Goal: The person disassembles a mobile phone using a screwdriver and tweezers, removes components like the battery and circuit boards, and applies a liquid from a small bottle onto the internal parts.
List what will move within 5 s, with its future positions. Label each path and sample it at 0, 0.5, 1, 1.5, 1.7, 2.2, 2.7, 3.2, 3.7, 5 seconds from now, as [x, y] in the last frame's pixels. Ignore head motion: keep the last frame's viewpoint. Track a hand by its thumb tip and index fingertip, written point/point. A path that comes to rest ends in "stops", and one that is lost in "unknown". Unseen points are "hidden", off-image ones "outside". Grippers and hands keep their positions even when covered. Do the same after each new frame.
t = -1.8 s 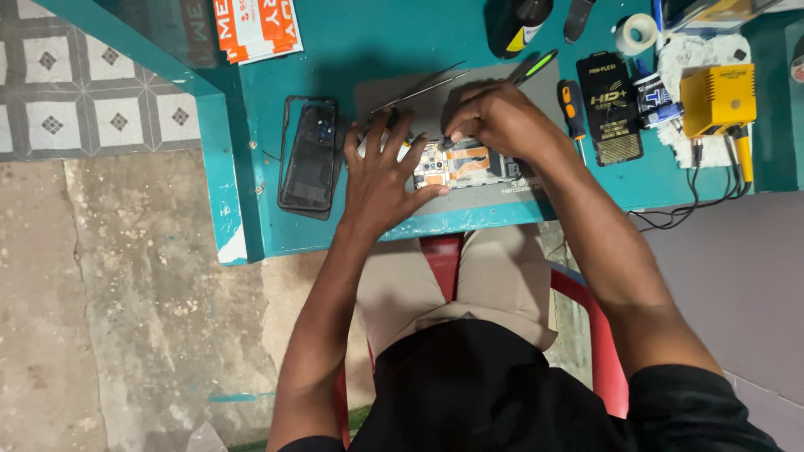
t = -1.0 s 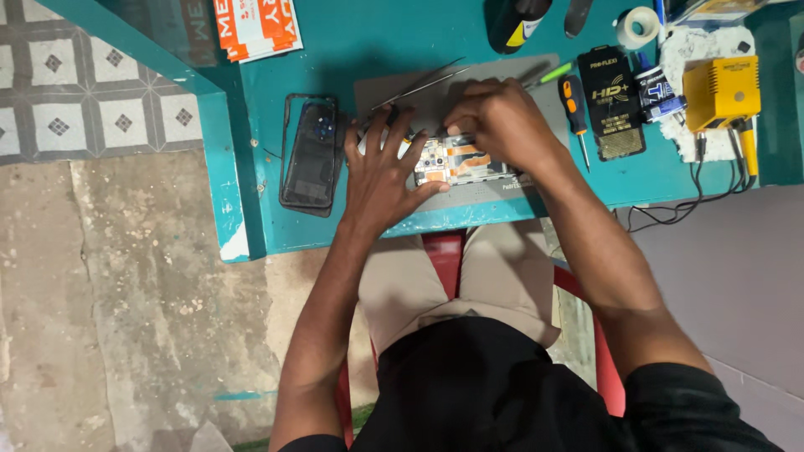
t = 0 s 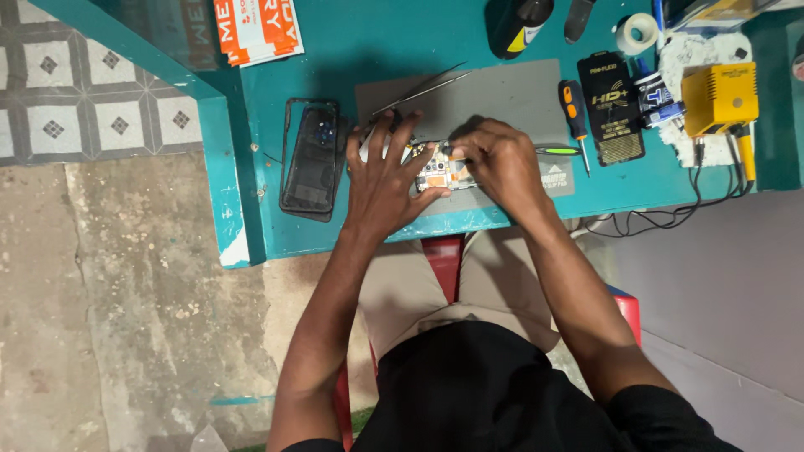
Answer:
green and black toothbrush: [515, 148] [511, 103] [489, 84] stops
small dark bottle: [520, 26] [520, 26] [521, 15] [504, 119] [507, 124] [505, 124] [502, 123] [502, 124] [502, 124] [523, 27]
right hand: [461, 148]/[456, 141] [475, 94]/[476, 75] [488, 37]/outside [485, 153]/[470, 118] [487, 147]/[473, 124] [481, 143]/[469, 125] [475, 144]/[465, 123] [476, 146]/[465, 125] [474, 145]/[465, 125] [471, 101]/[484, 78]

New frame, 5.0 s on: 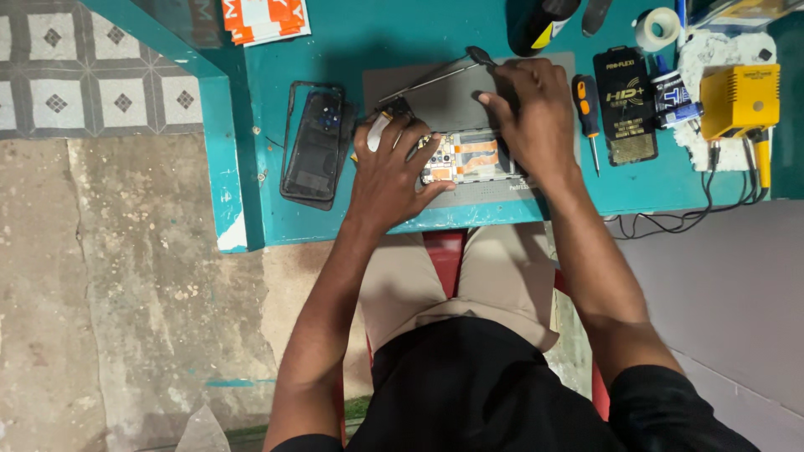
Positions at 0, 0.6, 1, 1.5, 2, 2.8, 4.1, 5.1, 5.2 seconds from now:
green and black toothbrush: [505, 79] [519, 96] [518, 142] [520, 142] [527, 133] [527, 137] [516, 82] stops
right hand: [486, 98]/[501, 74] [511, 90]/[496, 65] [472, 147]/[460, 125] [463, 148]/[458, 131] [480, 139]/[468, 127] [483, 142]/[467, 128] [464, 124]/[456, 119] [460, 131]/[457, 123] [459, 135]/[456, 127]

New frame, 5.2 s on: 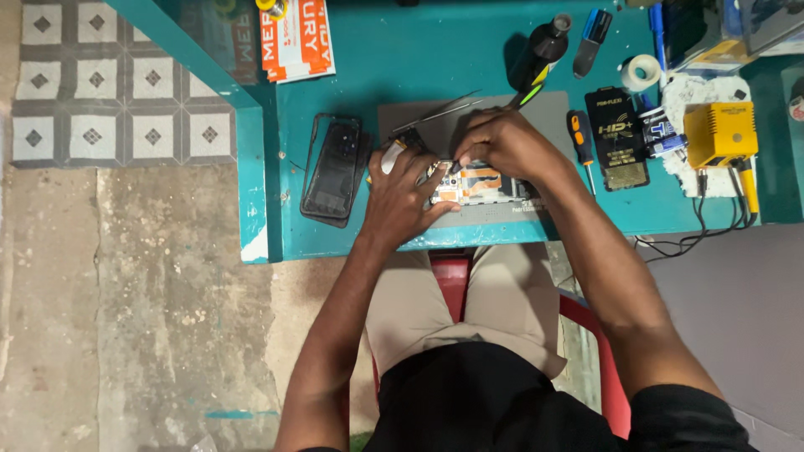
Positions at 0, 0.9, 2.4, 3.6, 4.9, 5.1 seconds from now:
green and black toothbrush: [507, 113] [503, 119] [520, 154] [548, 164] [571, 154] [571, 154]
small dark bottle: [539, 56] [539, 56] [539, 56] [539, 56] [549, 59] [531, 89]
silver phone battery with yellow edge: [393, 159] [392, 158] [394, 160] [393, 163] [415, 201] [413, 209]
left hand: [457, 212]/[443, 168] [457, 210]/[441, 167] [458, 212]/[442, 169] [458, 214]/[453, 170] [403, 220]/[418, 160] [394, 229]/[424, 172]
right hand: [461, 155]/[459, 149] [460, 154]/[460, 149] [471, 153]/[471, 150] [511, 144]/[513, 138] [517, 74]/[565, 32] [500, 109]/[548, 61]

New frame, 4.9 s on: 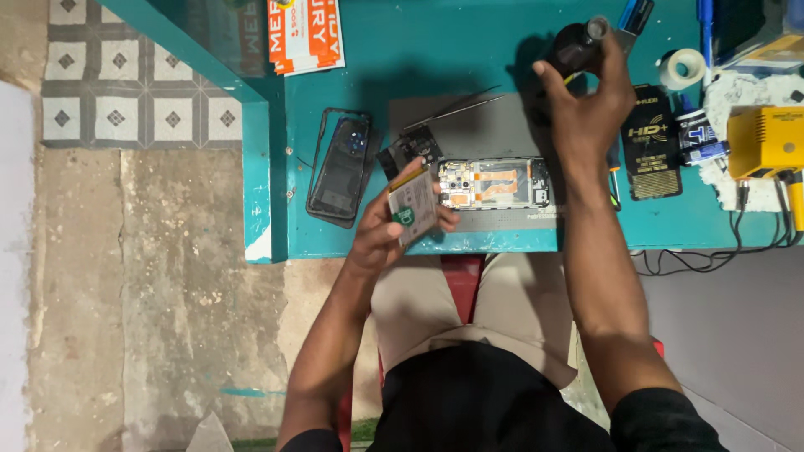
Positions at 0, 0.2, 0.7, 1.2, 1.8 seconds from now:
small dark bottle: [572, 55] [547, 91] [506, 180] [470, 172] [473, 176]
silver phone battery with yellow edge: [413, 207] [412, 215] [424, 207] [432, 219] [428, 223]
left hand: [399, 229]/[421, 161] [390, 237]/[426, 174] [433, 215]/[413, 173] [443, 231]/[426, 186] [429, 235]/[428, 189]
right hand: [536, 68]/[594, 22] [513, 109]/[571, 58] [486, 205]/[525, 152] [473, 198]/[471, 151] [481, 206]/[465, 163]

